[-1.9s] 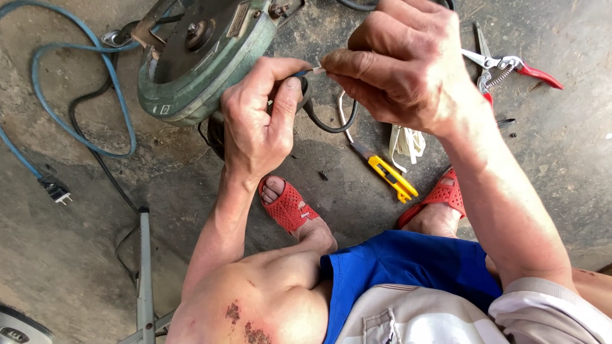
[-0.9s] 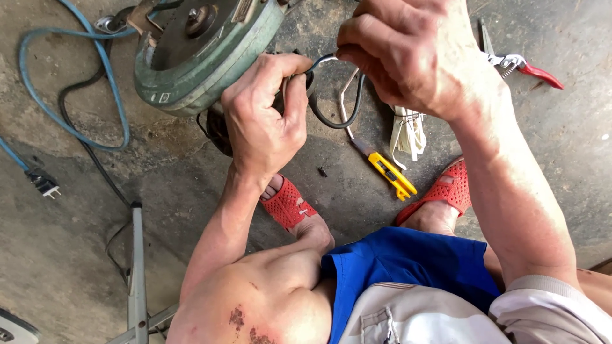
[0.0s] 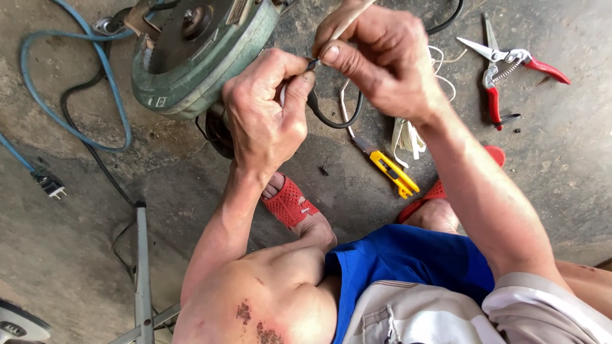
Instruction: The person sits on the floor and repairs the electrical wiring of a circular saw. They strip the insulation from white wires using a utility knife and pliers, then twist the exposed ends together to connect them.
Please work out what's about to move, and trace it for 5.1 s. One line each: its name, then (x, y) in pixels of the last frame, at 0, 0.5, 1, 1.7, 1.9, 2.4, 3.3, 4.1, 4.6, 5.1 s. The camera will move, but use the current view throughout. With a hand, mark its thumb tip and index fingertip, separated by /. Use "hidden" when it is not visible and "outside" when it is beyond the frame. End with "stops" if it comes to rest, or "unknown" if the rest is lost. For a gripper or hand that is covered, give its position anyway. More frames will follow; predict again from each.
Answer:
black power cord with white wire ends: (325, 48) (316, 52) (315, 50) (271, 89) (268, 88) (264, 97) (278, 77) (268, 91) (267, 84) (273, 75)
left hand: (306, 70)/(305, 83) (308, 73)/(308, 80) (303, 68)/(299, 74) (290, 73)/(285, 73) (286, 73)/(281, 77) (270, 91)/(269, 57) (260, 100)/(255, 92) (260, 91)/(255, 92) (252, 97)/(246, 103) (252, 112)/(251, 101)
right hand: (323, 50)/(323, 56) (311, 43)/(325, 57) (316, 43)/(321, 53) (280, 76)/(285, 69) (264, 81)/(282, 75) (266, 79)/(292, 71) (302, 70)/(296, 68) (281, 96)/(252, 82) (288, 78)/(270, 72) (297, 58)/(285, 49)

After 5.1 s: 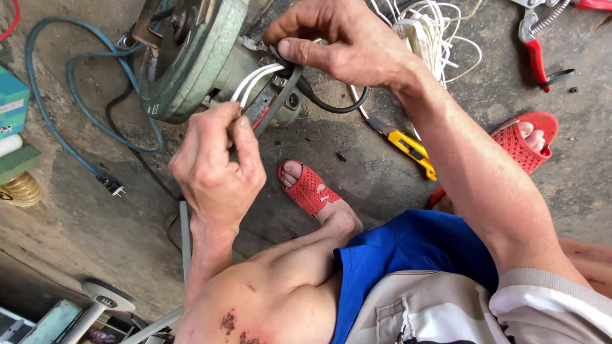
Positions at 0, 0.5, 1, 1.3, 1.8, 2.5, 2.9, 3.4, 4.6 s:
black power cord with white wire ends: (256, 76) (254, 80) (258, 93) (253, 88) (248, 103) (264, 103) (274, 101) (264, 100) (256, 113)
left hand: (236, 117)/(236, 106) (237, 107)/(239, 106) (244, 125)/(245, 127) (228, 128)/(233, 124) (228, 138)/(233, 134) (282, 122)/(260, 89) (276, 123)/(270, 98) (263, 111)/(268, 101) (227, 156)/(234, 128)
right hand: (281, 53)/(270, 46) (285, 73)/(271, 66) (279, 80)/(259, 58) (293, 104)/(292, 62) (281, 98)/(264, 75) stops

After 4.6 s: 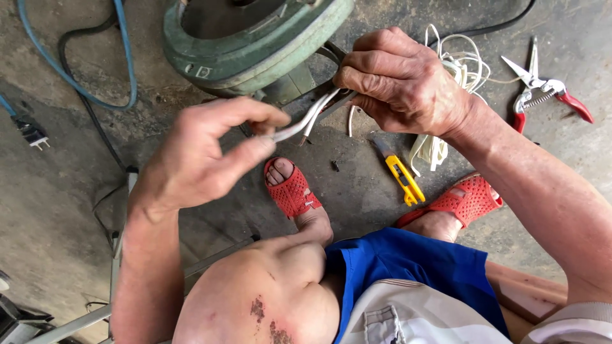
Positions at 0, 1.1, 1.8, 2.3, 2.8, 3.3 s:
black power cord with white wire ends: (317, 107) (325, 99) (329, 101) (334, 95) (324, 108) (325, 98)
left hand: (272, 144)/(285, 115) (326, 125)/(330, 82) (326, 124)/(338, 82) (323, 108)/(337, 88) (290, 176)/(271, 118) (180, 126)/(187, 106)
right hand: (350, 100)/(335, 75) (345, 109)/(337, 77) stops

